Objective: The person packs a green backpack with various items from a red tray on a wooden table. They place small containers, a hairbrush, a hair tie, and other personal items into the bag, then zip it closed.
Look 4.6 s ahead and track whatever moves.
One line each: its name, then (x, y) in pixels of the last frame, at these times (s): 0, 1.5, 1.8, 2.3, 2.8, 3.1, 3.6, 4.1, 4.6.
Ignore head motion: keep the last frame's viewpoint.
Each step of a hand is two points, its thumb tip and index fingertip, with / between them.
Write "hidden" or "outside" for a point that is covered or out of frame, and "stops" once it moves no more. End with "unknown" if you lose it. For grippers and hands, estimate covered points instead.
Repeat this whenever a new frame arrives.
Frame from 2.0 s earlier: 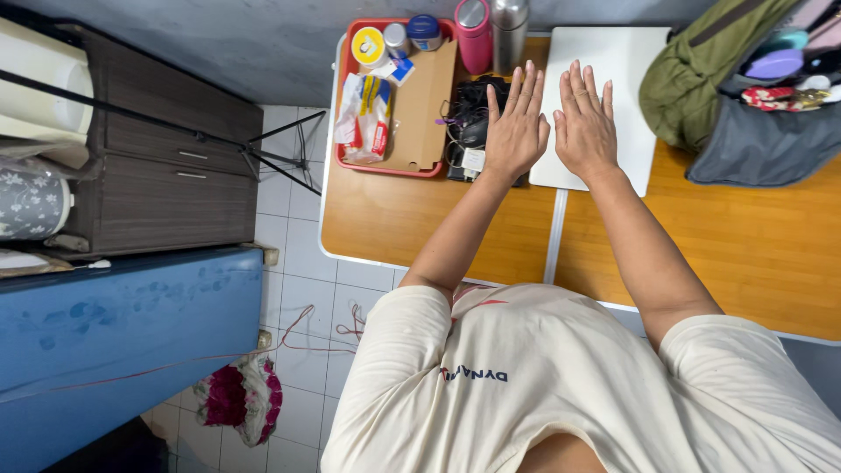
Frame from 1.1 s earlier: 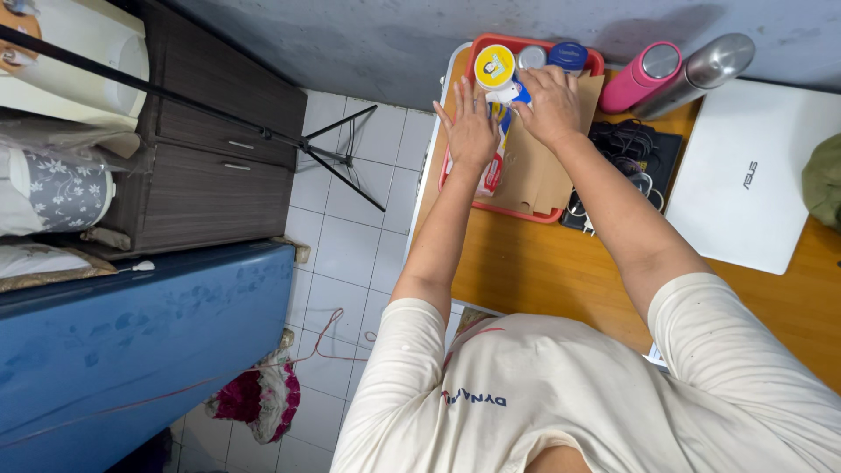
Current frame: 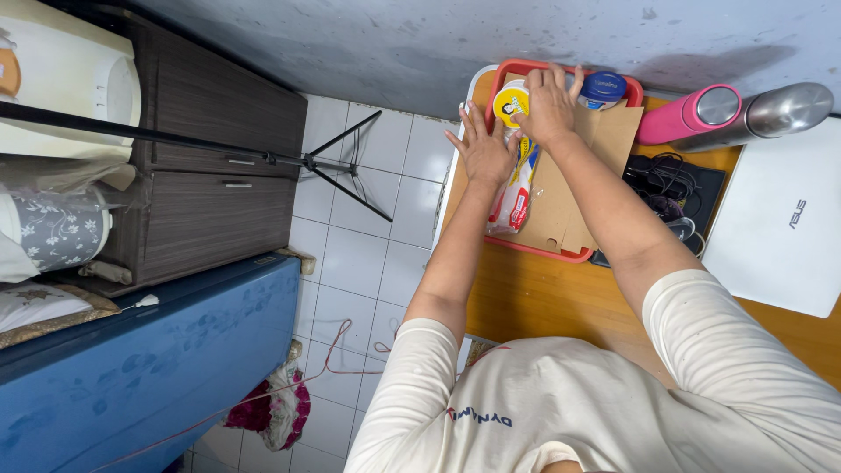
white jar with yellow lid: (513, 105) outside outside outside outside outside outside outside outside
left hand: (520, 131)/(497, 117) outside outside outside outside outside outside outside outside
right hand: (513, 120)/(529, 84) outside outside outside outside outside outside outside outside

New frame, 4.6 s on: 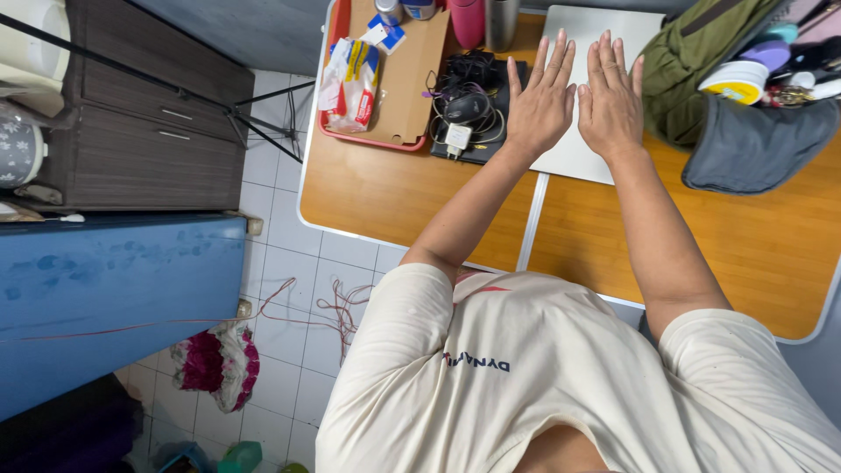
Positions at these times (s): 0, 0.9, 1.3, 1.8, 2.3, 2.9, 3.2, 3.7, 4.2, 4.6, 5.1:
jar with blue lid: (419, 8) (419, 8) (419, 8) (422, 10) (446, 37) (668, 85) (786, 85) (806, 64) (778, 55) (785, 53) (805, 51)
left hand: (570, 89)/(569, 45) (373, 71)/(360, 37) (383, 64)/(369, 28) (384, 73)/(371, 34) (433, 67)/(415, 20) (615, 124)/(630, 74) (655, 126)/(675, 86) (741, 109)/(767, 68) (740, 110)/(763, 59) (744, 109)/(765, 56) (728, 96)/(743, 48)
right hand: (583, 87)/(594, 45) (394, 38)/(395, 1) (403, 31)/outside (408, 15)/outside (432, 47)/(429, 9) (671, 105)/(682, 60) (792, 104)/(814, 61) (822, 77)/(839, 33) (798, 63)/(813, 26) (791, 69)/(820, 20) (752, 89)/(771, 51)

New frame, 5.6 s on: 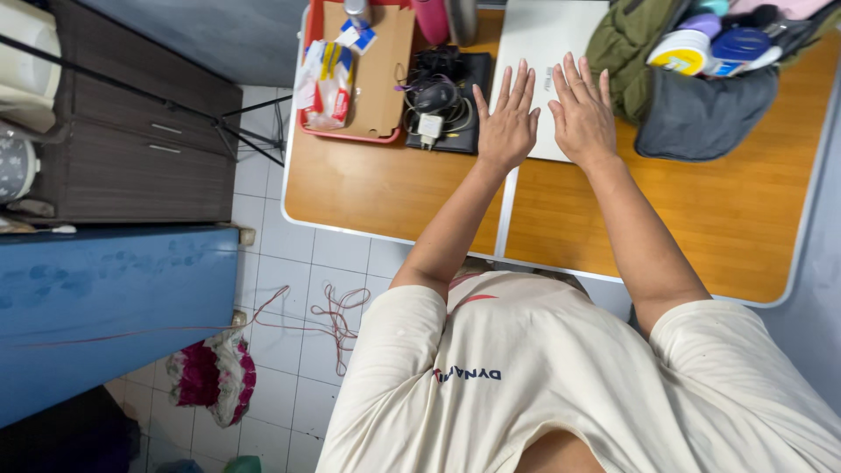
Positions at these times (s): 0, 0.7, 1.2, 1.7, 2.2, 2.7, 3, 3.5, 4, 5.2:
small silver-capped bottle: (357, 9) (357, 9) (357, 9) (345, 10) (351, 26) (391, 25) (473, 40) (663, 61) (713, 42) outside
left hand: (538, 110)/(530, 70) (403, 117)/(381, 85) (343, 70)/(321, 39) (340, 51)/(319, 16) (341, 56)/(321, 19) (377, 41)/outside (462, 61)/(451, 8) (656, 84)/(661, 24) (712, 64)/outside outside
right hand: (550, 101)/(555, 67) (409, 111)/(402, 76) (347, 58)/(333, 23) (335, 25)/outside (340, 28)/(321, 3) (361, 26)/outside (450, 49)/outside (656, 65)/(703, 12) (713, 59)/(764, 16) (735, 18)/outside

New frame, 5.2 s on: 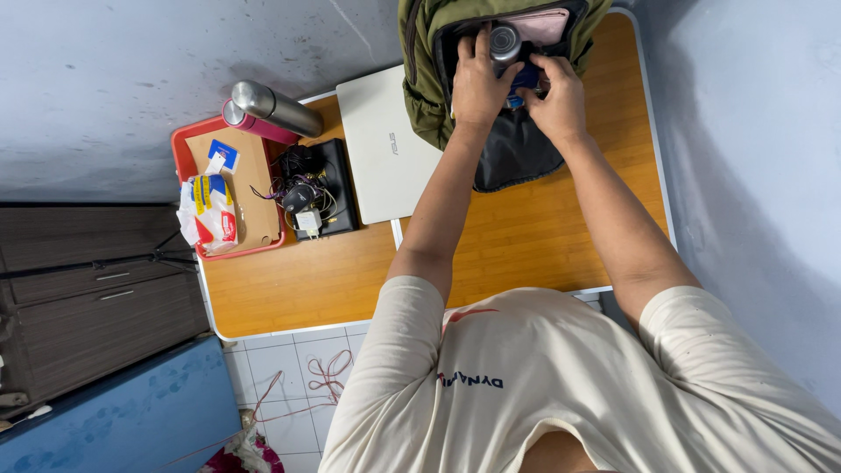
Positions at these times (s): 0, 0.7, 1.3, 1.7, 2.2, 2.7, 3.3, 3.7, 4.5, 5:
green backpack: (497, 76) (497, 76) (490, 86) (490, 83) (497, 88) (491, 81) (492, 69) (486, 68) (479, 63) (482, 62)
left hand: (521, 66)/(483, 22) (480, 110)/(461, 87) (467, 144)/(457, 153) (465, 125)/(451, 126) (475, 109)/(471, 85) (455, 74)/(445, 80) (529, 46)/(510, 5) (509, 18)/(504, 4) (505, 17)/(500, 7) (512, 10)/(500, 1)
right hand: (518, 91)/(531, 57) (540, 108)/(551, 81) (555, 128)/(567, 113) (570, 105)/(569, 93) (576, 86)/(572, 68) (571, 46)/(572, 50) (572, 18)/(576, 26) (581, 50)/(584, 46) (553, 83)/(557, 82) (580, 59)/(571, 61)

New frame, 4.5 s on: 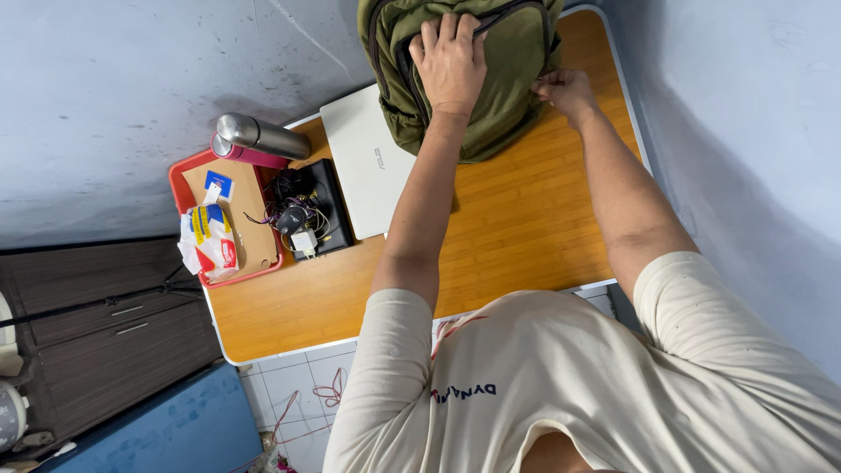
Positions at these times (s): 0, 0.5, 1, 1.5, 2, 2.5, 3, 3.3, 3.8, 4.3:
green backpack: (463, 74) (464, 73) (468, 72) (467, 68) (465, 63) (462, 74) (470, 80) (466, 89) (466, 94) (473, 90)
left hand: (478, 32)/(472, 24) (484, 26)/(471, 18) (489, 26)/(476, 17) (540, 15)/outside (541, 3)/outside (508, 18)/(499, 25) (443, 44)/(441, 50) (455, 50)/(450, 54) (436, 63)/(431, 66) (420, 83)/(422, 86)
right hand: (536, 87)/(540, 85) (559, 62)/(550, 64) (563, 4)/(564, 16) outside (554, 18)/(552, 1) (547, 22)/(549, 17) (549, 20)/(550, 16) (483, 60)/(473, 50) (494, 55)/(489, 53) (488, 61)/(479, 56)

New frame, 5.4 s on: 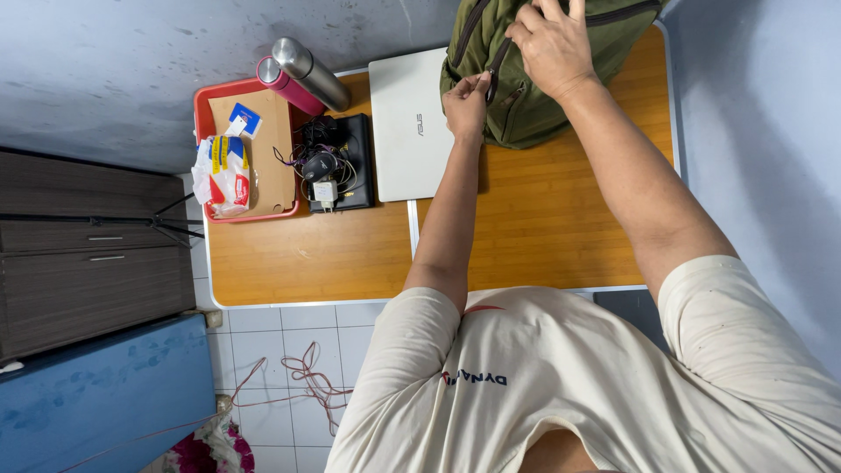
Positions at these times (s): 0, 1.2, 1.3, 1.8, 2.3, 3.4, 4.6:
green backpack: (539, 63) (540, 58) (540, 59) (535, 51) (532, 44) (530, 43) (544, 33)
left hand: (487, 77)/(487, 84) (474, 105)/(471, 112) (475, 100)/(469, 103) (544, 25)/(538, 18) outside outside outside
right hand: (523, 34)/(520, 35) (524, 33)/(517, 35) (525, 37)/(518, 38) outside outside outside outside

